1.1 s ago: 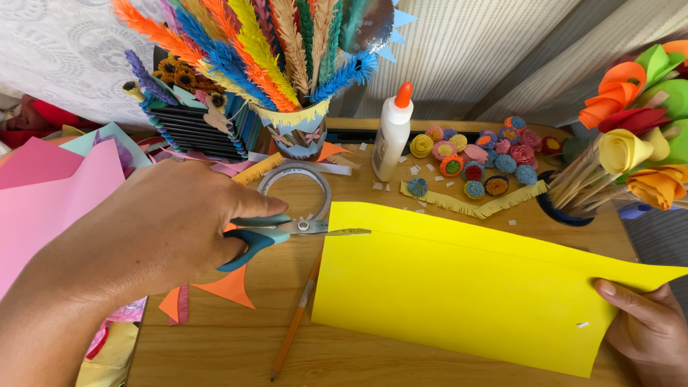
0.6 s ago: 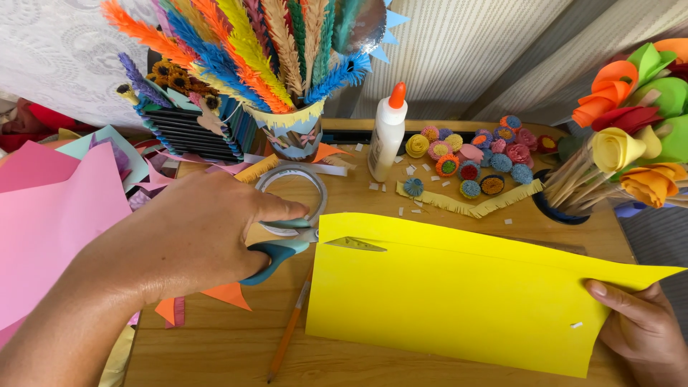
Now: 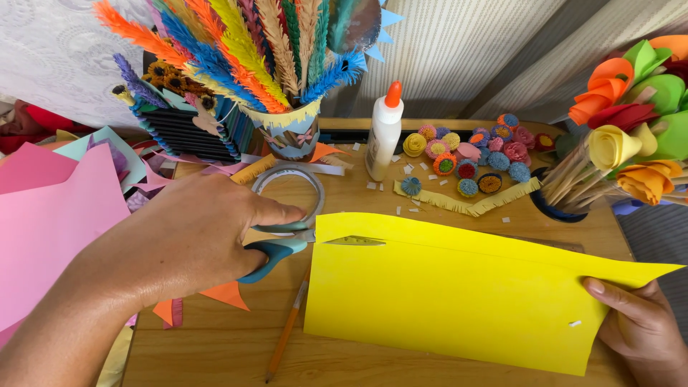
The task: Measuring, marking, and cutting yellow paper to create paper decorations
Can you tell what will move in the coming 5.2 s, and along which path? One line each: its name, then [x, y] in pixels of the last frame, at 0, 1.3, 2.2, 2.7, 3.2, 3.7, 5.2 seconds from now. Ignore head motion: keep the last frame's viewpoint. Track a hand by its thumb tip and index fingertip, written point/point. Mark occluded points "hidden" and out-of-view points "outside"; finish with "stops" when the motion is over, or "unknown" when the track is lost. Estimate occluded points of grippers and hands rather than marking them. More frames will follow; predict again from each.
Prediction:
yellow paper sheet: [466, 291] [462, 296] [460, 295] [457, 297] [454, 298] [453, 300] [392, 219]
teal-handled scissors: [298, 238] [308, 254] [306, 247] [343, 261] [346, 262] [346, 267] [244, 226]
small white paper scrap: [575, 322] [573, 326] [572, 326] [569, 328] [568, 330] [567, 329] [531, 239]
left hand: [254, 254]/[305, 222] [280, 260]/[337, 216] [271, 251]/[281, 255] [305, 269]/[353, 222] [308, 273]/[352, 229] [318, 260]/[340, 239] [219, 226]/[247, 180]
right hand: [591, 287]/[587, 247] [589, 289]/[585, 257] [588, 289]/[582, 261] [585, 289]/[578, 254] [583, 293]/[578, 259] [582, 293]/[576, 260] [550, 245]/[584, 246]

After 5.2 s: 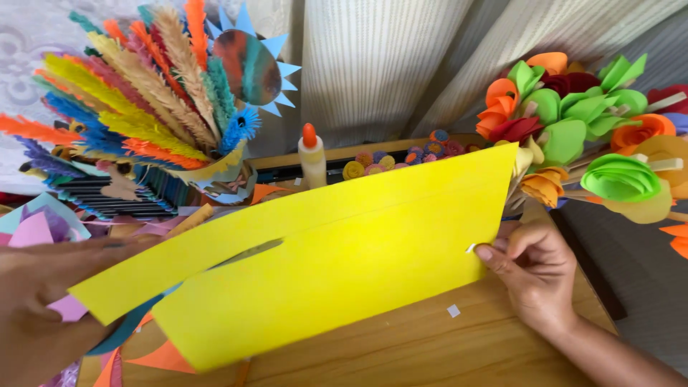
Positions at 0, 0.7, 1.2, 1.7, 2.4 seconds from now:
yellow paper sheet: [333, 253] [322, 271] [307, 249] [359, 254] [367, 266]
teal-handled scissors: [167, 292] [165, 310] [145, 309] [193, 324] [208, 305]
small white paper scrap: [472, 248] [481, 260] [481, 327] stops
left hand: [138, 298]/[165, 246] [124, 333]/[160, 283] [118, 310]/[111, 268] [109, 359]/[179, 266] [179, 320]/[219, 245]
right hand: [480, 256]/[507, 253] [480, 263]/[479, 256] [481, 294]/[473, 286] [467, 292]/[461, 277] [467, 283]/[460, 253]

